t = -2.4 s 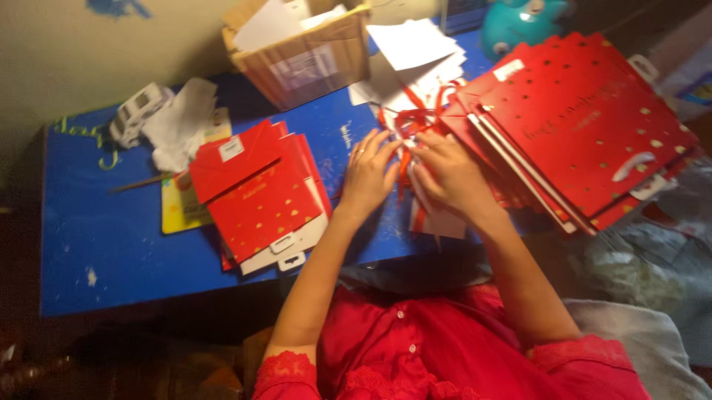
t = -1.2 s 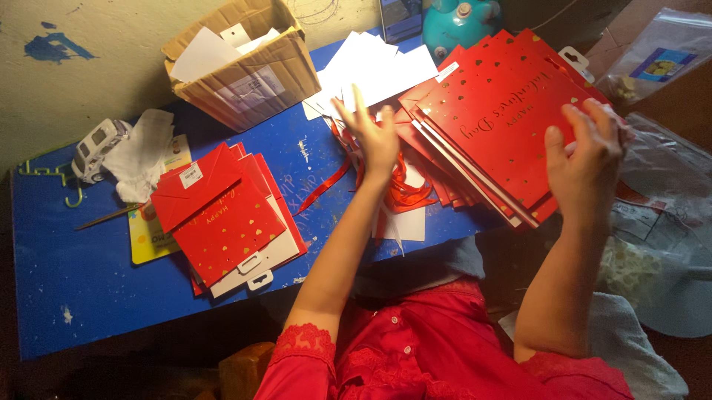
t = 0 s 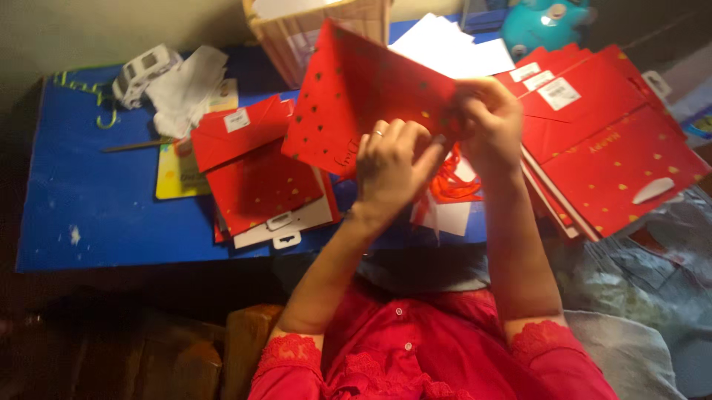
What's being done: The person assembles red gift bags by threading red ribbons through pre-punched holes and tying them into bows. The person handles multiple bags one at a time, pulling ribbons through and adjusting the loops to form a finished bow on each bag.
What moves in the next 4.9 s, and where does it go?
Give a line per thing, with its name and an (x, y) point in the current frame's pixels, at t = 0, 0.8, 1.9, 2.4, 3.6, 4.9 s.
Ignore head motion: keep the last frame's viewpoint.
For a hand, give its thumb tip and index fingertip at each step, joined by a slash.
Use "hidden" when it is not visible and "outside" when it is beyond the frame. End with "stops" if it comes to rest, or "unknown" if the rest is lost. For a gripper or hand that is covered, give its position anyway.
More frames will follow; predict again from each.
red Valentine's gift bag with gold hearts: (367, 100) (341, 146) stops
white ribbon handle: hidden (384, 135) (372, 136) (374, 128) (371, 129) (366, 129)
left hand: (439, 145)/(421, 148) (382, 134)/(375, 135) (370, 116)/(367, 116) (370, 111)/(368, 112) (365, 112)/(361, 109) (380, 123)/(376, 119)
right hand: (462, 98)/(457, 85) (407, 114)/(401, 111) (380, 122)/(383, 120) (395, 114)/(396, 113) (389, 122)/(389, 117) (387, 124)/(390, 119)

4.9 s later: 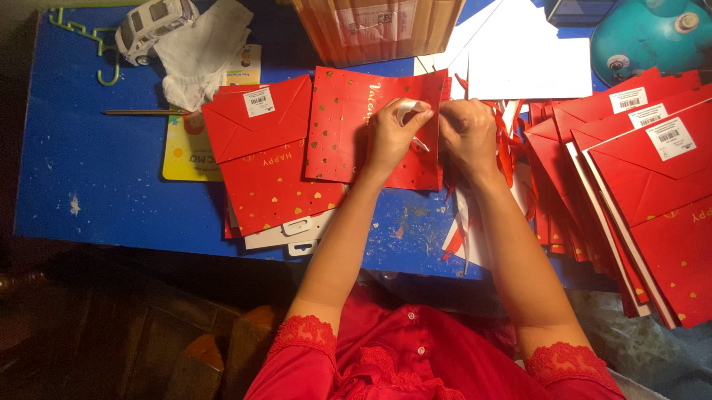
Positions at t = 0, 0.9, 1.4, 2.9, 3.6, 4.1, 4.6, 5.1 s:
white ribbon handle: (409, 117) (400, 102) (396, 103) (402, 112) (355, 112) (351, 111) stops
left hand: (427, 113)/(422, 106) (424, 107)/(418, 102) (425, 111)/(421, 109) (417, 107)/(416, 110) (453, 152)/(420, 148) (417, 125)/(406, 130) (420, 111)/(408, 119) (431, 126)/(426, 121)
right hand: (435, 116)/(440, 110) (437, 117)/(440, 113) (436, 117)/(438, 111) (436, 118)/(440, 114) (442, 119)/(443, 112) (438, 120)/(433, 107) (434, 134)/(430, 118) (442, 124)/(446, 118)

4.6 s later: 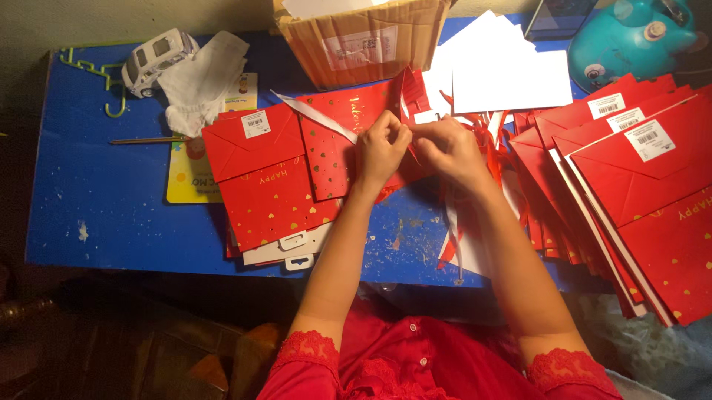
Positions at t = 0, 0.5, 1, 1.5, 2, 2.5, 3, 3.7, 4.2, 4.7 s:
white ribbon handle: (334, 126) (337, 124) (338, 125) (338, 125) (340, 124) (344, 127) (345, 127) (353, 130) (397, 139) (396, 134)
left hand: (406, 124)/(396, 132) (417, 138)/(413, 133) (418, 136)/(412, 135) (416, 136)/(410, 134) (417, 137)/(411, 135) (418, 138)/(411, 135) (416, 137)/(411, 136) (419, 141)/(407, 139) (370, 104)/(373, 117) (413, 134)/(413, 129)
right hand: (420, 145)/(415, 130) (428, 136)/(431, 130) (437, 122)/(443, 119) (428, 143)/(424, 134) (430, 139)/(426, 118) (433, 127)/(437, 125) (429, 139)/(429, 132) (431, 133)/(430, 127) (425, 138)/(423, 131) (425, 137)/(425, 131)

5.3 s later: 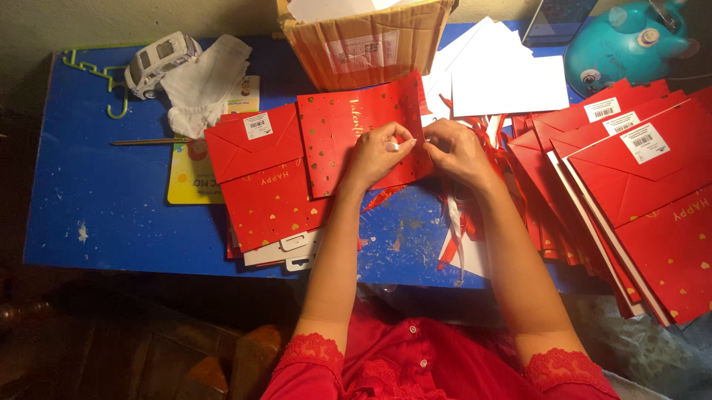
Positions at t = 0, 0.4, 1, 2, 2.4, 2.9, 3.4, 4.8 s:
right hand: (427, 148)/(424, 137) (427, 146)/(425, 137) (430, 132)/(432, 123) (425, 141)/(426, 139) (427, 143)/(424, 137) (428, 140)/(423, 136) (428, 144)/(421, 135) (428, 142)/(427, 134)

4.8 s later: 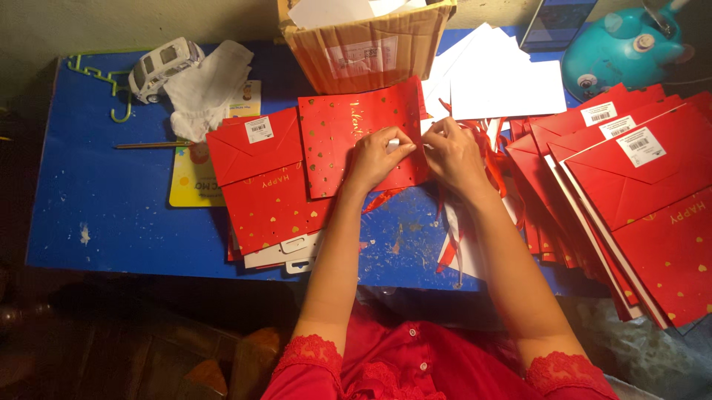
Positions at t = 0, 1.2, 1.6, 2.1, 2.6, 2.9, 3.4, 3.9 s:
white ribbon handle: (394, 142) (343, 130) (340, 137) (340, 137) (342, 141) stops

